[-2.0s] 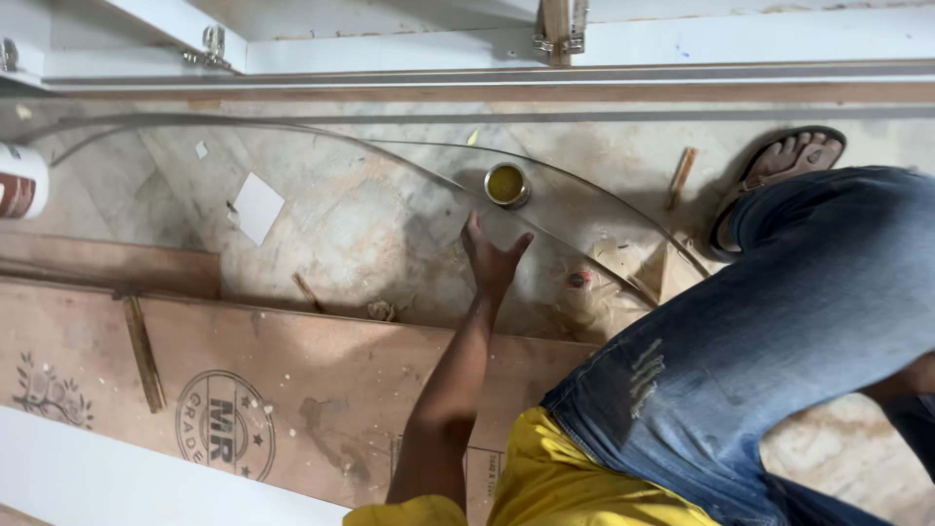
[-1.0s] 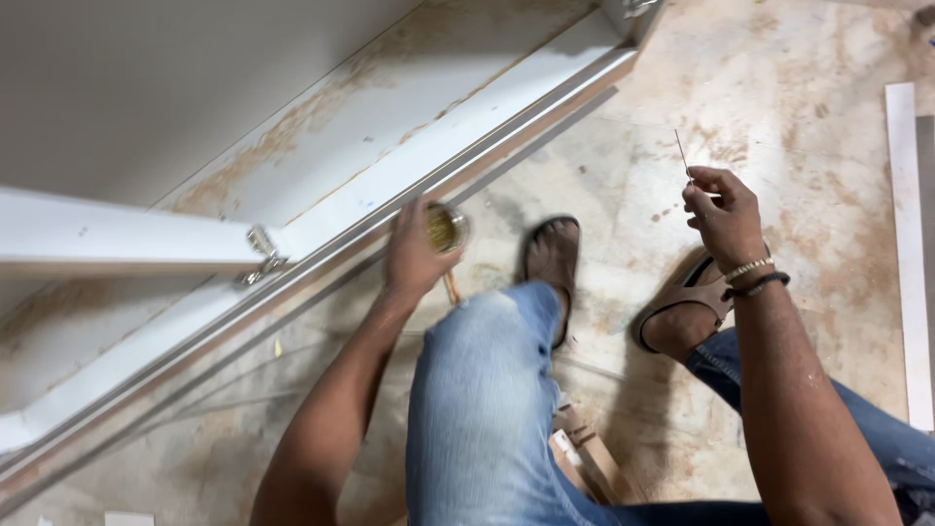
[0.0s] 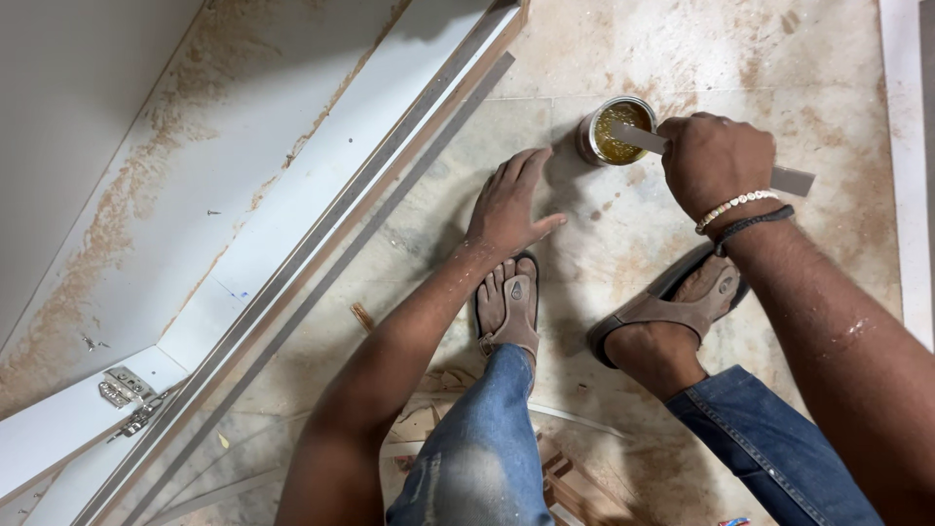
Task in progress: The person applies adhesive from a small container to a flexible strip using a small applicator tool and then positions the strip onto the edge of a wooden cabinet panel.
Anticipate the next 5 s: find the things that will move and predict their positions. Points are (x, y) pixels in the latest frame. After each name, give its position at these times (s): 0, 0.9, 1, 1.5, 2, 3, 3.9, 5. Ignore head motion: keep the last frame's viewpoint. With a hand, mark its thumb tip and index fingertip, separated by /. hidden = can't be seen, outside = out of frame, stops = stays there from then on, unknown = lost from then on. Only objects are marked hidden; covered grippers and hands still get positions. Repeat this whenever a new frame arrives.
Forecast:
short flat applicator strip: (665, 145) (644, 186) (635, 180) (634, 195) (636, 183) (505, 59) (589, 101) (495, 77)
long grey edge banding strip: (292, 267) (292, 267) (292, 267) (328, 227) (320, 235) (326, 222) (320, 229) (324, 223)
left hand: (564, 221)/(544, 144) (487, 189)/(469, 135) (487, 179)/(470, 121) (495, 148)/(478, 78) (498, 152)/(472, 73) (462, 137)/(469, 78) (486, 152)/(465, 82) (492, 154)/(461, 80)
right hand: (675, 140)/(662, 136) (653, 183)/(638, 186) (644, 180)/(628, 182) (626, 180)/(624, 171) (638, 167)/(624, 167) (509, 88)/(514, 50) (529, 61)/(515, 35) (493, 64)/(494, 32)

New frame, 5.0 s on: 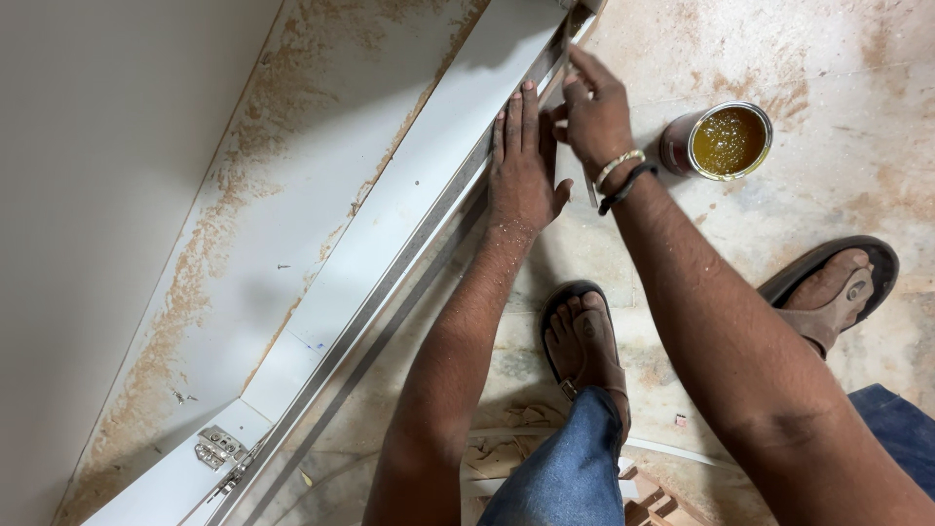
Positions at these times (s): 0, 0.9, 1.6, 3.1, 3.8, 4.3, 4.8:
short flat applicator strip: (573, 95) (579, 94) (601, 53) (605, 134) (602, 66) (595, 40) (588, 68)
left hand: (572, 178)/(534, 102) (555, 182)/(537, 107) (531, 161)/(526, 113) (561, 184)/(532, 115) (557, 192)/(522, 128) stops
right hand: (571, 81)/(569, 45) (578, 72)/(581, 32) (614, 76)/(592, 46) (622, 106)/(601, 95) (605, 89)/(603, 52) (613, 70)/(596, 38) (591, 81)/(584, 51)

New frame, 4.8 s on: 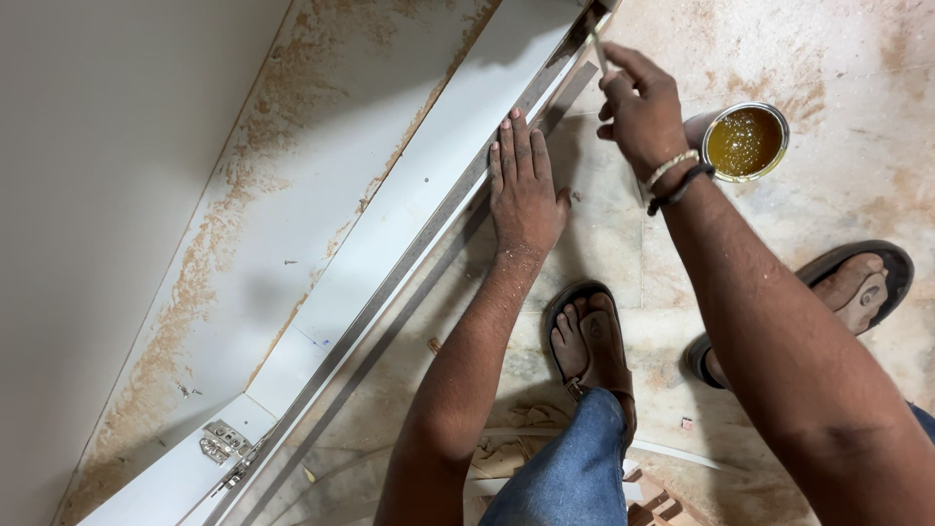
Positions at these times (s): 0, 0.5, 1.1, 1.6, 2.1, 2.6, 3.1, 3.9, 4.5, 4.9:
short flat applicator strip: (603, 66) (598, 109) (603, 57) (572, 93) (677, 205) (753, 278) outside (778, 169) (845, 198) (894, 283)
long grey edge banding strip: (406, 263) (408, 264) (409, 261) (410, 262) (445, 231) (464, 271) (681, 440) (718, 297) (733, 302) (779, 350)
left hand: (567, 190)/(529, 126) (560, 195)/(530, 129) (562, 192)/(533, 129) (558, 185)/(533, 127) (541, 199)/(513, 151) (528, 234)/(528, 207) (650, 493)/(632, 453) (711, 351)/(680, 326) (726, 356)/(688, 329) (760, 412)/(709, 370)
right hand: (607, 80)/(600, 49) (590, 95)/(589, 59) (609, 97)/(600, 60) (585, 126)/(570, 94) (678, 192)/(660, 176) (738, 287)/(715, 266) outside (797, 159)/(777, 154) (867, 221)/(833, 212) outside/(842, 245)

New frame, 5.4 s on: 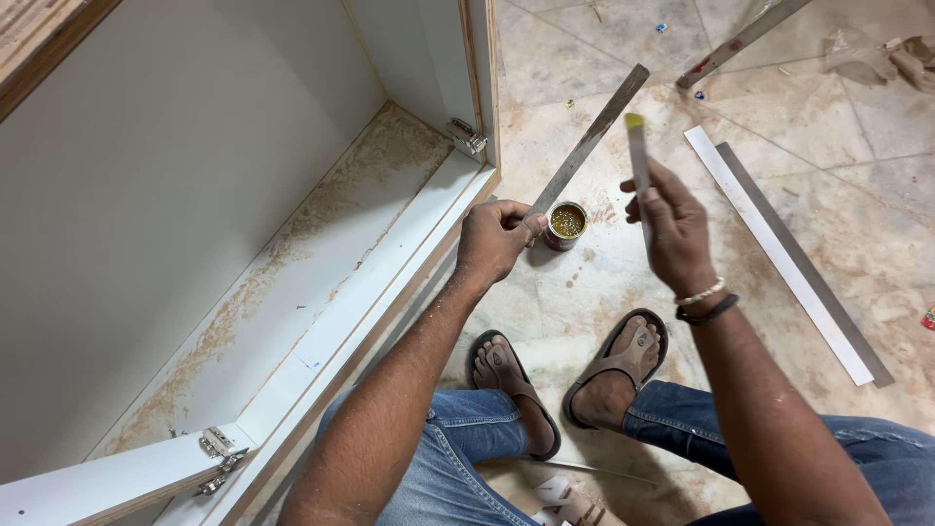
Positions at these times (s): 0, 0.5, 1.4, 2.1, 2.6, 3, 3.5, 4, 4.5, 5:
short flat applicator strip: (641, 178) (620, 174) (607, 206) (613, 185) (658, 211) (611, 187) (652, 211) (614, 193) (663, 212) (607, 202)
long grey edge banding strip: (546, 199) (558, 204) (567, 209) (585, 209) (585, 209) (588, 213) (589, 208) (586, 224) (590, 212) (586, 214)
left hand: (542, 221)/(535, 222) (550, 234)/(545, 233) (553, 237)/(557, 230) (567, 239)/(571, 236) (566, 240)/(567, 229) (573, 244)/(574, 230) (570, 237)/(570, 226) (571, 251)/(578, 227) (573, 239)/(573, 224) (570, 234)/(576, 218)
right hand: (646, 191)/(637, 162) (629, 213)/(628, 174) (614, 245)/(616, 211) (626, 220)/(622, 186) (658, 231)/(655, 203) (620, 226)/(620, 193) (653, 250)/(649, 227) (621, 236)/(623, 201) (659, 233)/(660, 205) (605, 239)/(619, 203)

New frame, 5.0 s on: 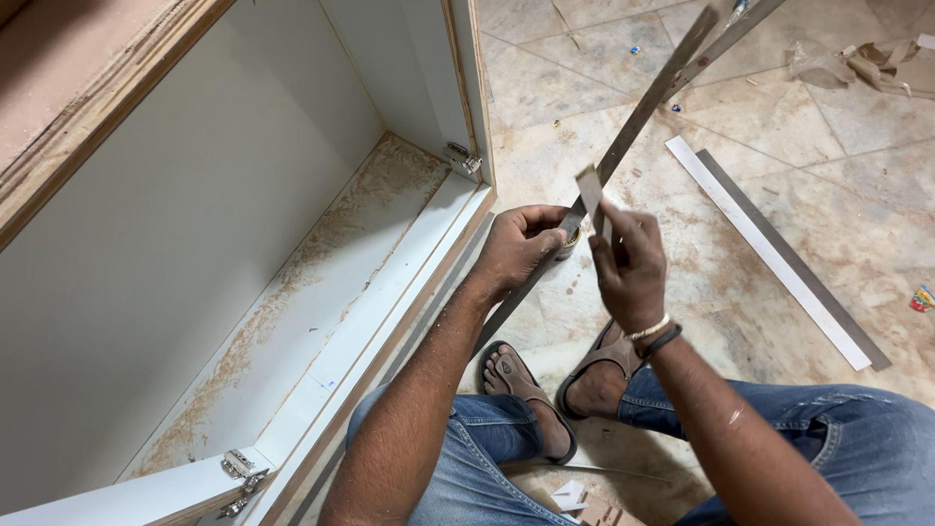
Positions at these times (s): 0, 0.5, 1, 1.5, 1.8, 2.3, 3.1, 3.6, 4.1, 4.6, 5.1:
short flat applicator strip: (595, 202) (606, 229) (637, 195) (635, 178) (633, 202) (640, 203) (598, 230) (637, 168) (593, 240) (611, 186) (589, 246)
right hand: (596, 235)/(605, 202) (574, 248)/(603, 233) (615, 222)/(636, 193) (640, 214)/(649, 170) (644, 225)/(634, 213) (660, 228)/(638, 216) (612, 260)/(608, 239) (646, 198)/(642, 171) (605, 273)/(605, 245) (624, 220)/(620, 195) (606, 274)/(604, 245)

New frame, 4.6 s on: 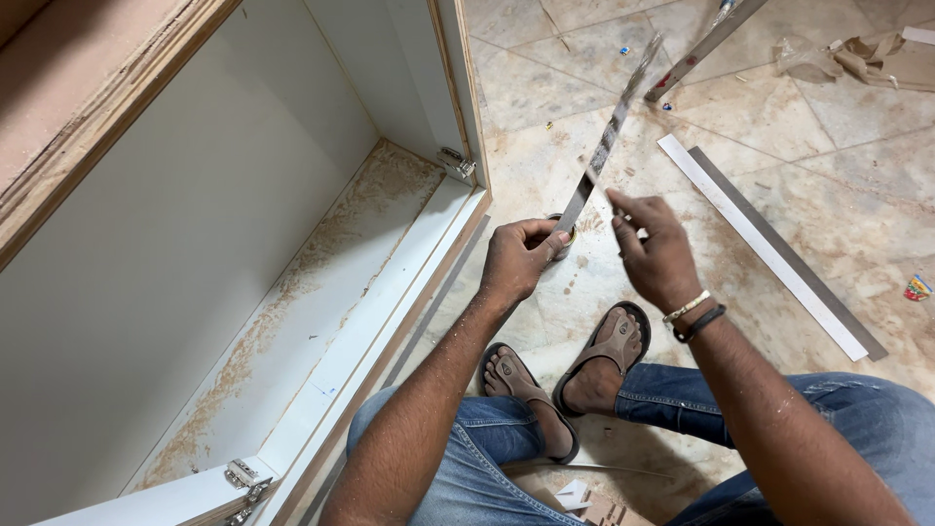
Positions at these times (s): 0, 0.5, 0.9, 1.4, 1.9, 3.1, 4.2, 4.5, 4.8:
short flat applicator strip: (600, 187) (581, 246) (595, 198) (581, 185) (585, 254) (597, 248) (581, 192) (578, 239) (603, 241)
long grey edge banding strip: (571, 212) (561, 208) (571, 213) (574, 215) (567, 211) (566, 212) (560, 205) (552, 198) (526, 196)
left hand: (565, 237)/(564, 235) (553, 238)/(559, 223) (562, 238)/(564, 228) (566, 241)/(567, 231) (558, 238)/(564, 223) (550, 230)/(559, 210) (546, 224)/(546, 217) (535, 220)/(536, 217) (515, 213)/(515, 213)
right hand: (614, 220)/(609, 195) (599, 274)/(596, 245) (608, 235)/(603, 206) (603, 219)/(601, 189) (601, 280)/(600, 254) (552, 254)/(563, 243) (591, 223)/(589, 191) (594, 272)/(595, 244) (616, 246)/(618, 243)

